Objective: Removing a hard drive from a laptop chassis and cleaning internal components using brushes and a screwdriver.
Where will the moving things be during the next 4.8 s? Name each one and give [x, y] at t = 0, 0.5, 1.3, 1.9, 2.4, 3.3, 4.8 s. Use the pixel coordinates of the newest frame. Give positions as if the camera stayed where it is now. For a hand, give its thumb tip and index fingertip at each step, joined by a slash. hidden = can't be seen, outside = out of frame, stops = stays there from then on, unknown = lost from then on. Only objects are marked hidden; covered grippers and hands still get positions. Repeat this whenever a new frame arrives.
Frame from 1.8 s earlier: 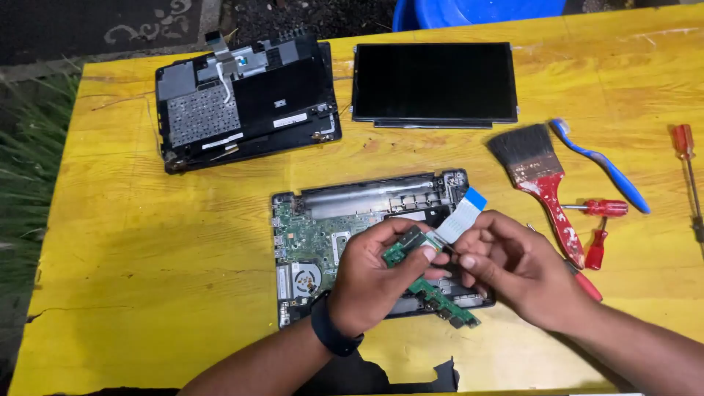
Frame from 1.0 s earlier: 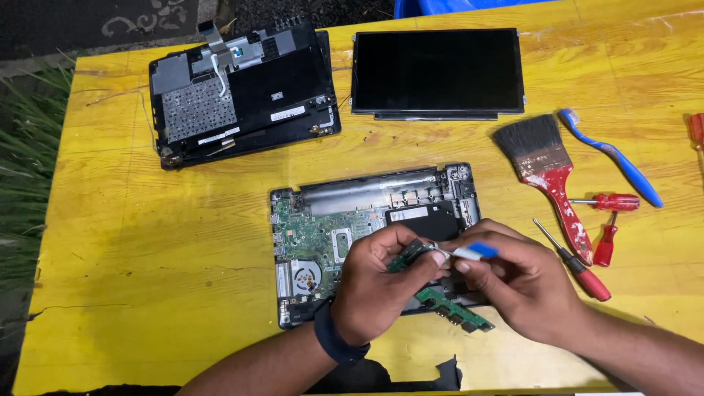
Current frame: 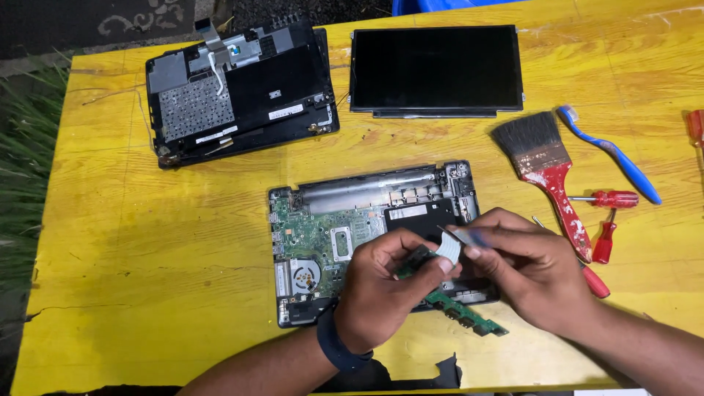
left hand: [448, 264]/[438, 257] [438, 254]/[434, 249] [436, 251]/[433, 258] [444, 254]/[439, 260] [446, 255]/[440, 259] [451, 261]/[444, 265] [436, 250]/[436, 245]
right hand: [469, 257]/[455, 230] [465, 260]/[451, 238] [461, 264]/[446, 249] [462, 257]/[451, 241] [467, 247]/[454, 235] [467, 241]/[454, 223] [477, 259]/[450, 221]

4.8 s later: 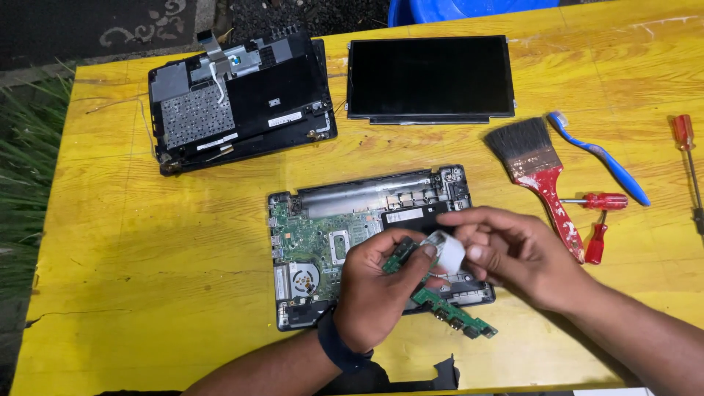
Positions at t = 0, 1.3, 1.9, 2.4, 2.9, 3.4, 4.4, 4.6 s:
green circuit board with ribbon cable: [426, 295] [435, 298] [430, 271] [440, 279] [455, 297] [443, 288] [432, 258] [444, 253]
left hand: [431, 251]/[431, 246] [443, 264]/[440, 256] [404, 245]/[423, 213] [416, 257]/[434, 238] [442, 274]/[462, 235] [432, 259]/[454, 230] [400, 259]/[422, 201] [404, 262]/[421, 217]
right hand: [471, 259]/[445, 223] [471, 239]/[453, 218] [483, 235]/[464, 194] [471, 258]/[450, 246] [504, 213]/[515, 228] [492, 207]/[499, 227] [513, 216]/[512, 204] [594, 156]/[600, 148]

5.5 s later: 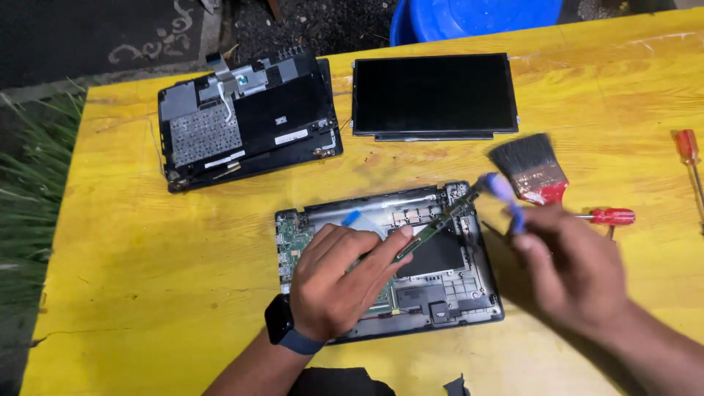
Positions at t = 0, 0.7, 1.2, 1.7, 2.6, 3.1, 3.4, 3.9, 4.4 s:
green circuit board with ribbon cable: [427, 232] [434, 224] [439, 226] [441, 226] [420, 223] [416, 221] [399, 219] [386, 203] [410, 220]
blue toothbrush: [516, 217] [466, 277] [463, 279] [470, 276] [508, 205] [522, 203] [513, 210] [529, 205] [506, 223]
left hand: [405, 252]/[401, 228] [408, 264]/[406, 235] [416, 264]/[410, 240] [407, 260]/[409, 243] [395, 241]/[394, 229] [393, 241]/[390, 227] [389, 238]/[380, 225] [368, 222]/[359, 217] [394, 238]/[389, 235]
right hand: [520, 238]/[516, 224] [471, 298]/[465, 277] [472, 300]/[475, 287] [478, 294]/[466, 267] [515, 227]/[514, 210] [527, 222]/[531, 204] [520, 225]/[517, 204] [534, 220]/[535, 200] [511, 236]/[504, 215]

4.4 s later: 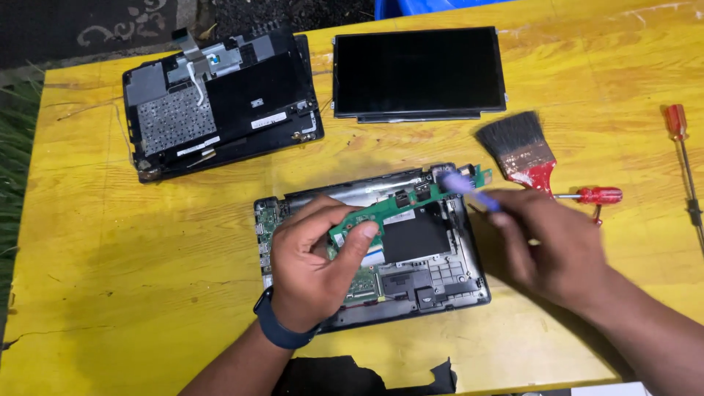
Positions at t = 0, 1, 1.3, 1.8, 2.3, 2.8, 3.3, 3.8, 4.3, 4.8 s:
green circuit board with ribbon cable: [391, 206] [428, 225] [428, 231] [430, 237] [440, 230] [440, 229] [441, 233] [434, 241] [434, 268] [432, 269]
blue toothbrush: [492, 206] [557, 182] [559, 180] [563, 192] [573, 188] [574, 188] [572, 189] [556, 188] [559, 213] [557, 215]
left hand: [374, 226]/[370, 222] [374, 232]/[392, 240] [365, 236]/[402, 211] [367, 245]/[386, 254] [380, 248]/[383, 234] [384, 251]/[383, 234] [376, 249]/[381, 240] [390, 249]/[379, 228] [409, 265]/[410, 258] [404, 268]/[409, 259]
right hand: [497, 218]/[490, 197] [498, 222]/[496, 215] [506, 226]/[495, 220] [519, 231]/[505, 223] [533, 220]/[515, 208] [537, 222]/[520, 207] [535, 224]/[519, 207] [503, 238]/[492, 235] [508, 267]/[497, 257] [508, 269]/[495, 260]

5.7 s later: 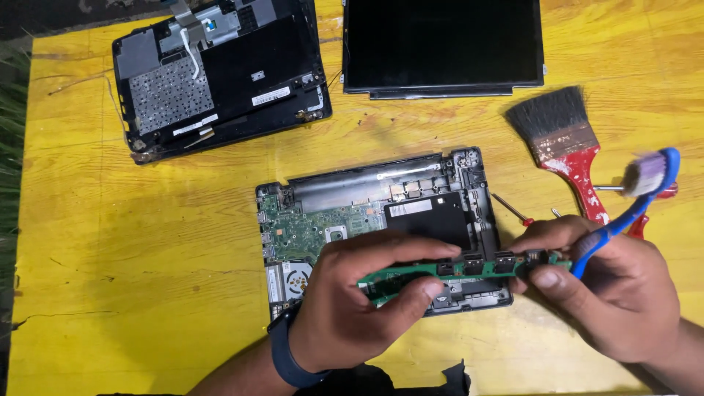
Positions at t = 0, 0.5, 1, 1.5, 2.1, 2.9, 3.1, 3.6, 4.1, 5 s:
green circuit board with ribbon cable: [453, 268] [473, 286] [459, 264] [431, 230] [432, 234] [430, 231] [434, 228] [433, 228] [435, 224] [414, 235]
blue toothbrush: [614, 228] [619, 262] [579, 249] [499, 239] [488, 253] [490, 251] [481, 275] [475, 271] [476, 270] [510, 226]
left hand: [437, 279]/[454, 250] [442, 289]/[456, 279] [440, 279]/[442, 265] [407, 257]/[410, 240] [408, 259]/[414, 246] [408, 253]/[413, 240] [414, 252]/[413, 242] [418, 252]/[409, 244] [413, 250]/[413, 238] [407, 252]/[403, 230]
right hand: [537, 276]/[518, 254] [533, 271]/[513, 251] [578, 273]/[553, 192] [509, 256]/[506, 237] [496, 271]/[494, 247] [496, 268]/[489, 248] [486, 296]/[488, 275] [481, 289]/[483, 290] [484, 290]/[481, 267] [512, 244]/[512, 223]

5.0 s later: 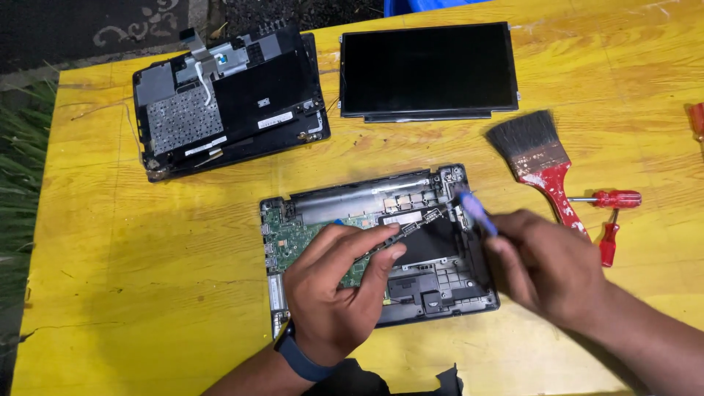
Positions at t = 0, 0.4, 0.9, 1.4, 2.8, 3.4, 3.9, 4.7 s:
green circuit board with ribbon cable: [403, 233] [401, 232] [407, 237] [415, 234] [422, 226] [420, 226] [425, 236] [421, 234]
blue toothbrush: [491, 229] [484, 230] [490, 234] [475, 246] [448, 270] [444, 273] [443, 276] [437, 277]
left hand: [397, 248]/[393, 229] [389, 247]/[394, 227] [387, 247]/[406, 227] [389, 247]/[412, 225] [387, 269]/[422, 206] [382, 272]/[422, 208] [379, 271]/[422, 215] [377, 267]/[425, 218]
right hand: [493, 245]/[493, 226] [488, 248]/[486, 230] [492, 250]/[493, 242] [478, 258]/[478, 246] [455, 284]/[448, 273] [452, 290]/[443, 272] [459, 288]/[444, 269] [451, 290]/[443, 269]

